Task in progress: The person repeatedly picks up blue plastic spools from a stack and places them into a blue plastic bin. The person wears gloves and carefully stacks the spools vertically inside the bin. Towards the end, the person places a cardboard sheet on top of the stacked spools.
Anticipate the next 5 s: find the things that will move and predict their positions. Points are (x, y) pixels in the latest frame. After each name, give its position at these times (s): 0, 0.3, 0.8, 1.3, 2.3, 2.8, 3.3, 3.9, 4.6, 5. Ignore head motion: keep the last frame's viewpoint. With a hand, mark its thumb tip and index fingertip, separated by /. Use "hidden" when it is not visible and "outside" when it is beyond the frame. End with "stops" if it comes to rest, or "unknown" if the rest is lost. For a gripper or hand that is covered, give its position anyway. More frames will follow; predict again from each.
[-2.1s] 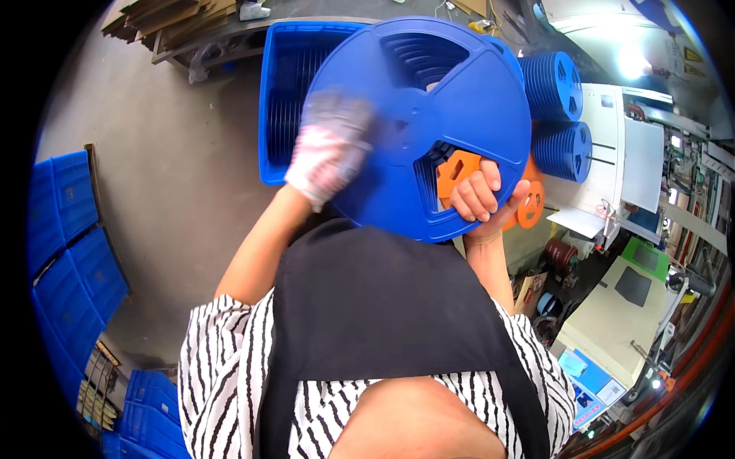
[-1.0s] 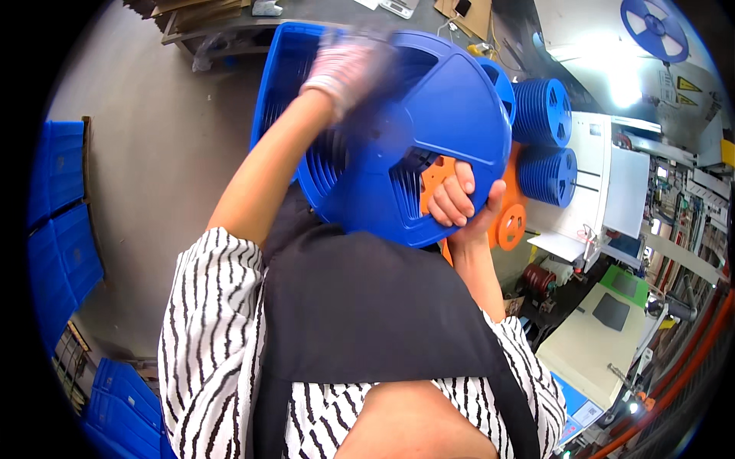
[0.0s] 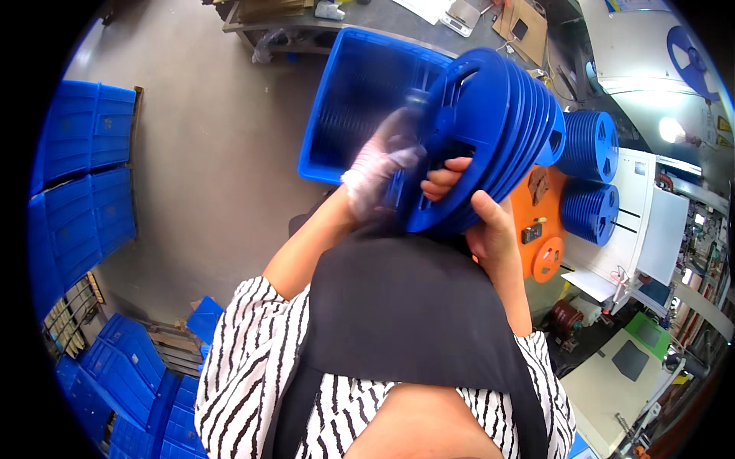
bunch of blue plastic spools: (459, 140) (328, 104) (320, 105) (229, 112) (370, 129) (323, 117) (254, 124) (331, 126) (331, 122) (323, 114)
bunch of blue plastic spools: (511, 147) (476, 151) (477, 144) (485, 134) (457, 144) (476, 158) (509, 138) (470, 125) (472, 152) (492, 138)
left hand: (419, 148)/(410, 119) (300, 130)/(360, 101) (280, 121)/(354, 97) (202, 150)/(248, 91) (398, 153)/(410, 143) (299, 141)/(362, 119) (223, 166)/(273, 116) (352, 152)/(364, 141) (324, 147)/(369, 131) (296, 131)/(358, 125)
right hand: (484, 190)/(457, 162) (536, 183)/(507, 184) (574, 212)/(542, 208) (586, 226)/(559, 226) (437, 191)/(422, 159) (543, 184)/(507, 171) (599, 229)/(581, 225) (554, 183)/(500, 169) (501, 158)/(483, 154) (577, 195)/(549, 167)

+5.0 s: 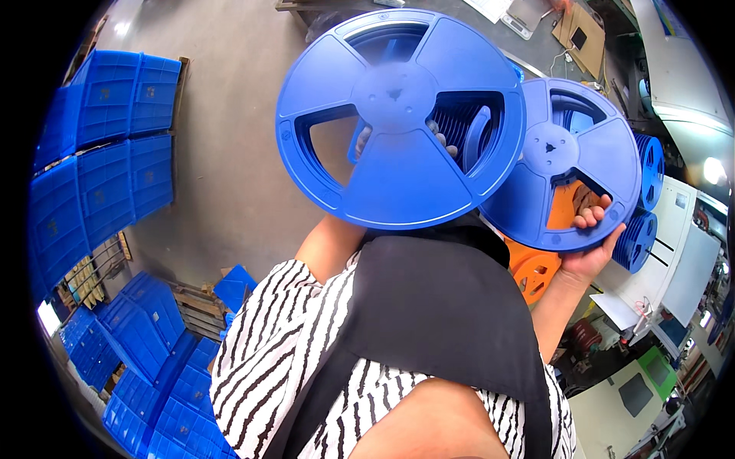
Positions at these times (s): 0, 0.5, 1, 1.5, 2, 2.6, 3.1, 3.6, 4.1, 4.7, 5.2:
bunch of blue plastic spools: (397, 109) (353, 89) (365, 88) (391, 85) (398, 81) (406, 72) (405, 70) (423, 68) (414, 69) (414, 69) hidden
bunch of blue plastic spools: (554, 155) (557, 139) (522, 161) (495, 199) (493, 193) (477, 189) (477, 185) (489, 186) (492, 180) (502, 141) (497, 135)
left hand: (368, 123)/(431, 125) (328, 104)/(387, 94) (389, 91)/(387, 85) (399, 83)/(402, 91) (386, 69)/(387, 81) (407, 89)/(416, 75) (416, 77)/(410, 72) (432, 54)/(427, 54) (399, 101)/(394, 102) (395, 82)/(396, 71) (520, 158)/(538, 122)
right hand: (624, 227)/(603, 194) (622, 223)/(611, 195) (583, 212)/(560, 191) (547, 238)/(526, 223) (543, 231)/(522, 216) (528, 223)/(505, 212) (526, 217)/(504, 207) (535, 222)/(511, 211) (543, 221)/(518, 208) (573, 205)/(557, 183) (577, 200)/(556, 174)

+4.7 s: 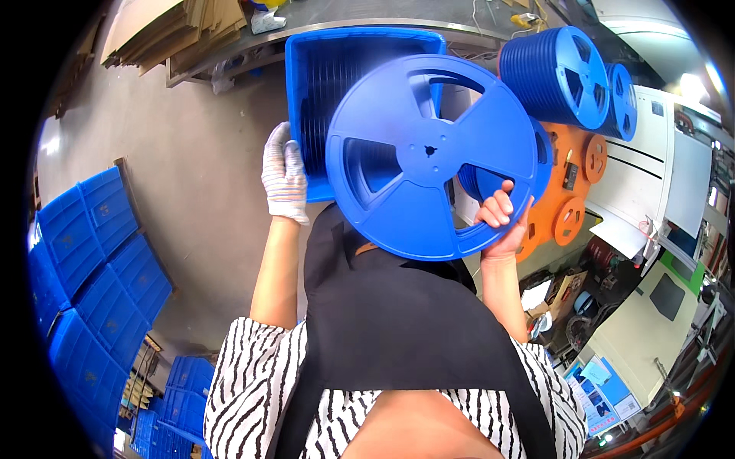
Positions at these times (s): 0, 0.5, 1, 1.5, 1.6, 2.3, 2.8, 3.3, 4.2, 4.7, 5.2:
bunch of blue plastic spools: (431, 154) (417, 160) (426, 152) (275, 170) (264, 173) (216, 200) (318, 160) (289, 164) (323, 240) (330, 249) (325, 244)
left hand: (292, 144)/(288, 128) (453, 181)/(460, 133) (370, 153)/(345, 125) (258, 210)/(305, 173) (245, 211)/(292, 173) (208, 244)/(231, 187) (348, 195)/(384, 151) (272, 206)/(314, 166) (331, 252)/(342, 241) (334, 263)/(347, 255) (331, 253)/(342, 244)
right hand: (534, 196)/(507, 182) (535, 199)/(500, 185) (535, 199)/(487, 167) (526, 207)/(494, 185) (559, 207)/(521, 182) (587, 227)/(566, 209) (324, 313)/(339, 247) (513, 190)/(492, 165) (328, 93)/(332, 85) (316, 87)/(325, 77) (320, 80)/(325, 78)

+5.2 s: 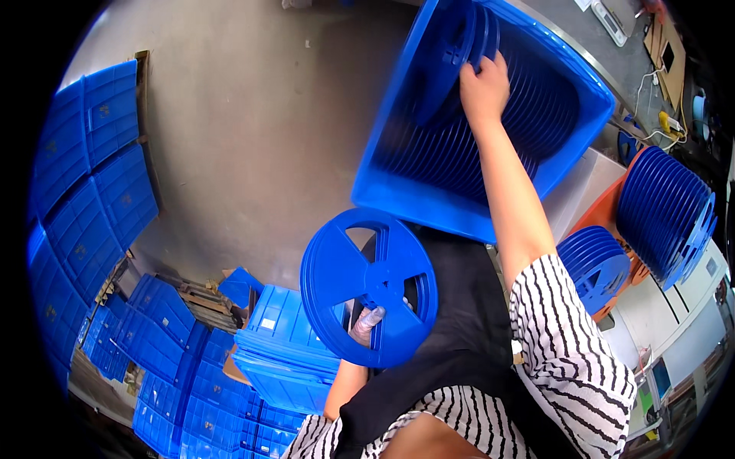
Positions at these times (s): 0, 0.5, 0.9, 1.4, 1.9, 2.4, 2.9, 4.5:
bunch of blue plastic spools: (373, 286) (373, 230) (402, 108) (428, 78) (442, 58) (440, 57) hidden hidden
bunch of blue plastic spools: (457, 60) (510, 85) (522, 113) (535, 181) (520, 202) (521, 180) (501, 132) (462, 80)
left hand: (381, 309)/(393, 291) (396, 266)/(393, 234) (442, 142)/(422, 109) (443, 71)/(446, 78) (428, 69)/(417, 50) (429, 90)/(449, 67) (422, 80)/(440, 69) (462, 121)/(442, 94)
right hand: (467, 64)/(471, 63) (550, 109)/(553, 102) (563, 156)/(572, 142) (566, 240)/(574, 222) (550, 256)/(555, 240) (562, 243)/(563, 232) (540, 174)/(548, 165) (472, 83)/(477, 73)

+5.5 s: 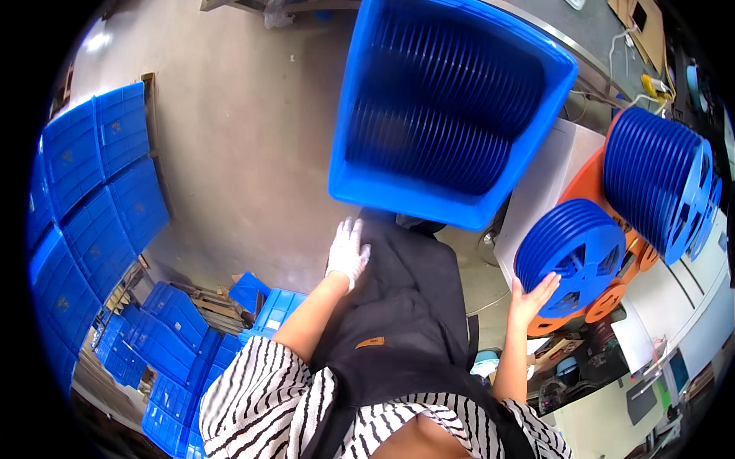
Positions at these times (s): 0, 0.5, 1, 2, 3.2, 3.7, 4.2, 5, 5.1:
bunch of blue plastic spools: (579, 269) (582, 262) (611, 301) (477, 285) (183, 240) (82, 274) (120, 206) (429, 211) (328, 219)
left hand: (365, 248)/(357, 220) (382, 273)/(378, 247) (389, 276)/(387, 248) (284, 232)/(209, 85) (174, 259)/(258, 225) (103, 294)/(166, 207) (131, 257)/(241, 142) (309, 331)/(519, 250) (231, 308)/(455, 268)
right hand: (520, 278)/(556, 272) (530, 255)/(549, 254) (585, 324)/(592, 326) (579, 433)/(545, 437) (625, 449)/(622, 414) (627, 411)/(624, 392) (650, 409)/(647, 388) outside unknown

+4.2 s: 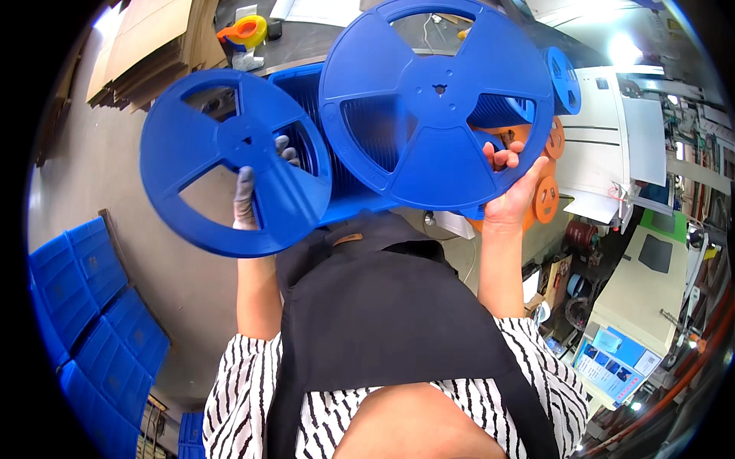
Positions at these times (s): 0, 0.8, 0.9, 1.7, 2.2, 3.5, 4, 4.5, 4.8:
blue plastic bin: (339, 140) (339, 140) (339, 140) (339, 140) (339, 140) (339, 140) (339, 140) (334, 146) (326, 173)
bunch of blue plastic spools: (239, 154) (333, 121) (313, 132) (274, 203) (270, 153) (278, 126) stops
left hand: (244, 170)/(275, 139) (318, 144)/(358, 120) (294, 158)/(345, 131) (294, 214)/(294, 207) (294, 169)/(293, 171) (263, 137)/(264, 141) (271, 180)/(256, 176) (285, 179)/(275, 164) (275, 205)/(259, 195)
right hand: (549, 161)/(515, 148) (302, 271)/(280, 212) (343, 254)/(330, 186) (353, 161)/(354, 149) (303, 135)/(291, 123) (303, 136)/(290, 120) (383, 134)/(398, 117) (405, 137)/(407, 138) (397, 173)/(409, 165)

